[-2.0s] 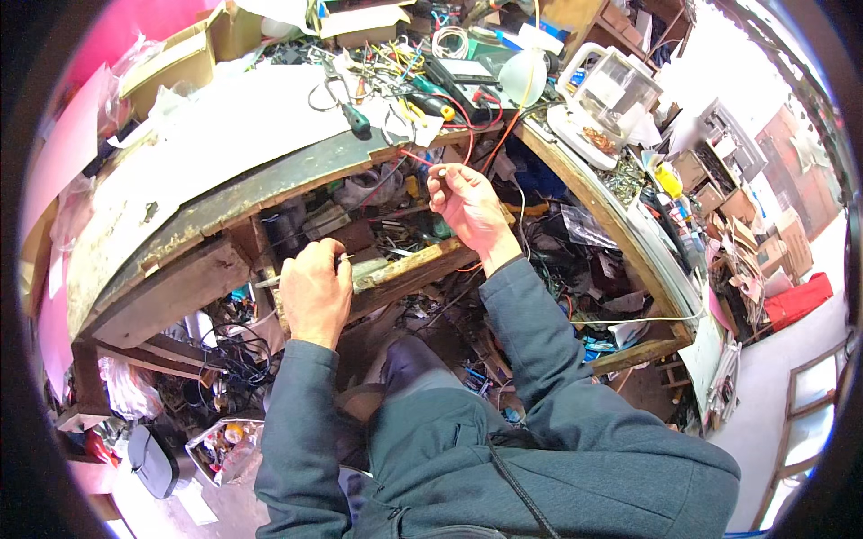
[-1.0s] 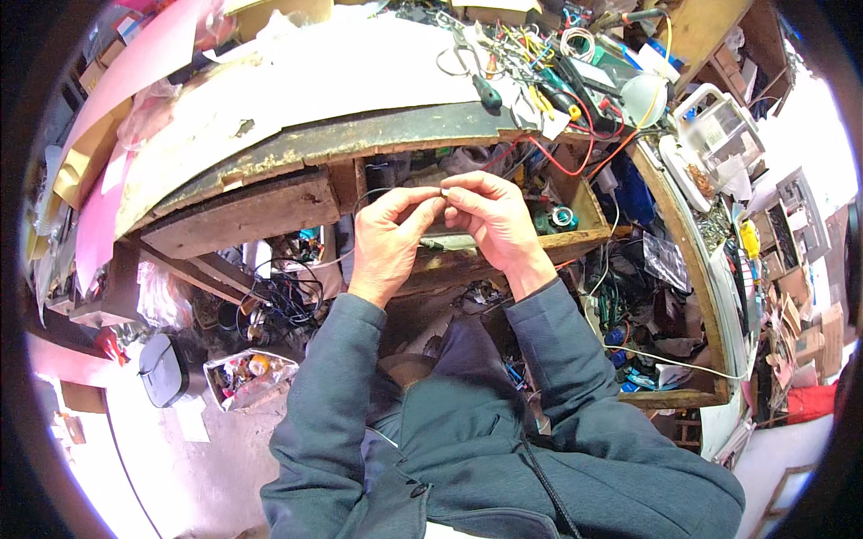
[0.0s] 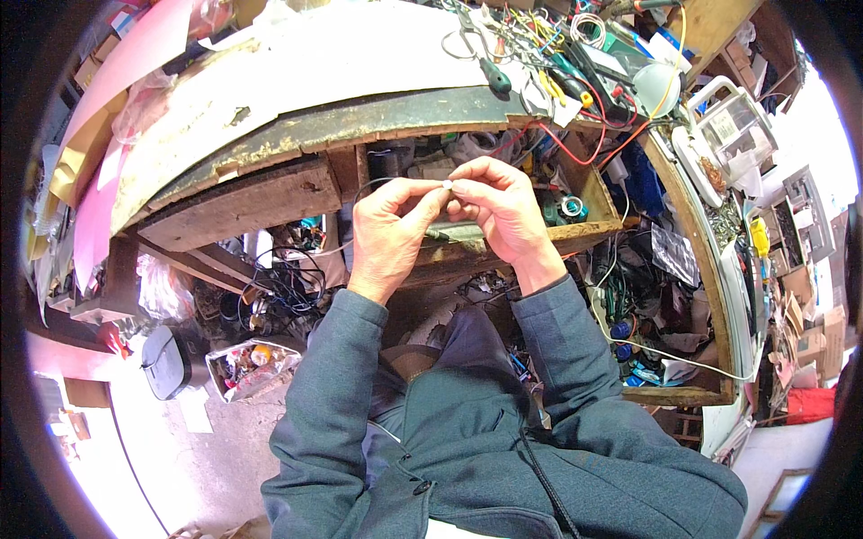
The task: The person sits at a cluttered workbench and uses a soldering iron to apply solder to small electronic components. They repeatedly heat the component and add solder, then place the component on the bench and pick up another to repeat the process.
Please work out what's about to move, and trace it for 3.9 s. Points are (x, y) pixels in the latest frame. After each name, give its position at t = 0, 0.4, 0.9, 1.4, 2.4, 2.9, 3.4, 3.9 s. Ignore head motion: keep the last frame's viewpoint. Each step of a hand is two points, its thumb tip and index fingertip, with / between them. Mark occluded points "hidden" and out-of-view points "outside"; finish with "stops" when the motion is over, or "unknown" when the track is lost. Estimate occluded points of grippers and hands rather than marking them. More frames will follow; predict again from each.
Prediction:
left hand: (443, 196)/(444, 188) (438, 196)/(436, 186) (438, 197)/(430, 173) (437, 199)/(428, 167) (439, 196)/(438, 189) stops

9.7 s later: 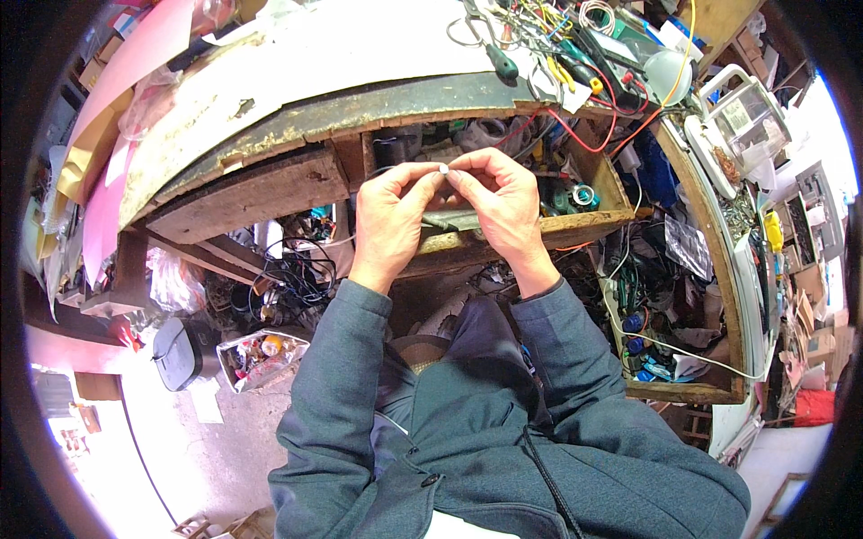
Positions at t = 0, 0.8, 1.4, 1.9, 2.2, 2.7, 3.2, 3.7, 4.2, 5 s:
small metal connector: (444, 168) (444, 168) (444, 170) (445, 172) (444, 172) (446, 172) (446, 173) (447, 173) (445, 172) (408, 155)
left hand: (440, 177)/(444, 169) (440, 177)/(444, 167) (440, 179)/(440, 167) (441, 180)/(441, 170) (439, 181)/(440, 172) (442, 182)/(442, 173) (441, 182)/(442, 171) (441, 184)/(441, 172) (440, 182)/(439, 168) (406, 164)/(406, 155)
right hand: (454, 172)/(452, 169) (451, 173)/(451, 171) (455, 173)/(450, 173) (454, 173)/(453, 173) (455, 172)/(451, 172) (457, 171)/(453, 172) (455, 173)/(452, 173) (457, 173)/(452, 172) (459, 173)/(451, 170) (437, 206)/(438, 197)

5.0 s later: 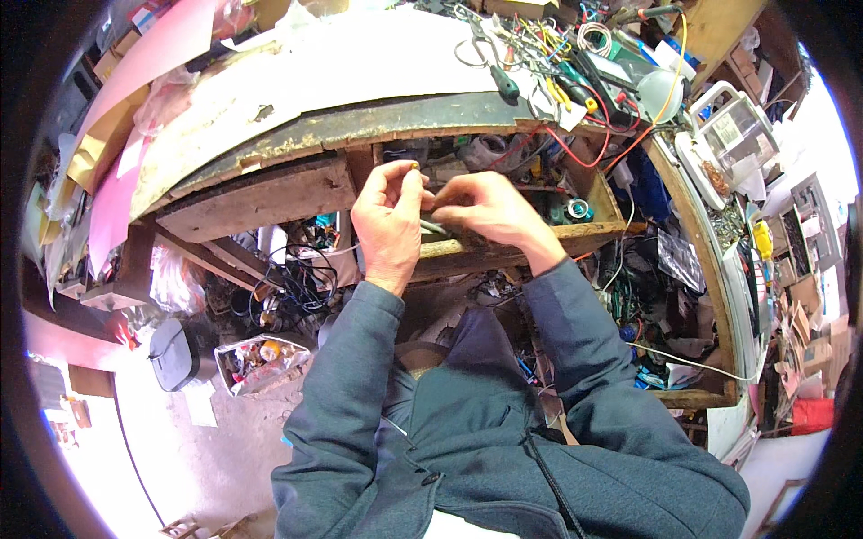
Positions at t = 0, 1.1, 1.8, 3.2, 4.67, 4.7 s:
small metal connector: (417, 166) (432, 169) (434, 175) (435, 176) (443, 183) (444, 183)
pair of red and black multimeter probes: hidden (531, 182) (521, 165) (503, 167) stops
left hand: (414, 174)/(414, 166) (429, 173)/(432, 170) (433, 178)/(433, 174) (436, 180)/(434, 168) (445, 190)/(445, 180) (446, 190)/(445, 180)
right hand: (441, 215)/(441, 207) (533, 190)/(537, 184) (542, 125)/(525, 140) (513, 137)/(504, 147) (507, 149)/(496, 148) (506, 149)/(495, 149)

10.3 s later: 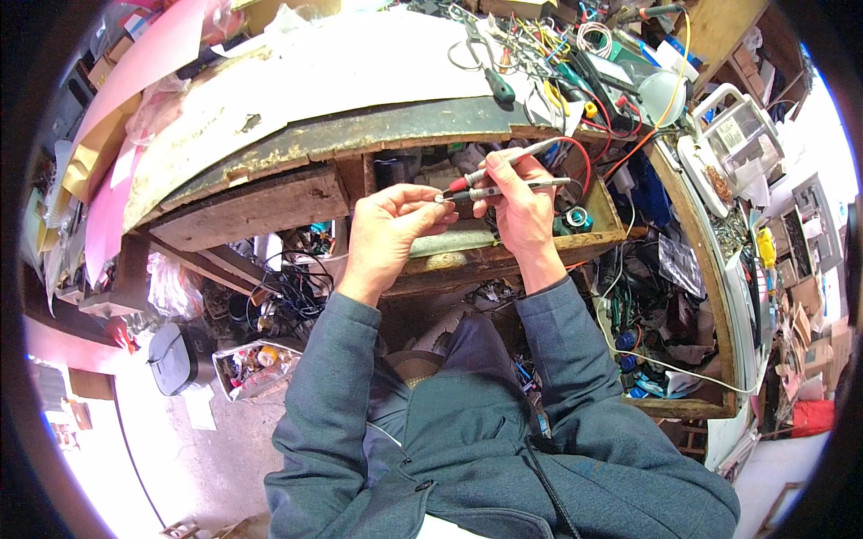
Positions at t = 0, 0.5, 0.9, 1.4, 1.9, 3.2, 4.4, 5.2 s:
pair of red and black multimeter probes: (499, 178) (496, 178) (497, 178) (496, 177) (503, 174) (459, 167) (455, 168) (499, 166)
right hand: (496, 156)/(487, 162) (491, 157)/(481, 166) (490, 160)/(481, 167) (490, 158)/(481, 166) (497, 155)/(489, 162) (466, 182)/(473, 194) (626, 101)/(624, 98) (520, 148)/(502, 153)

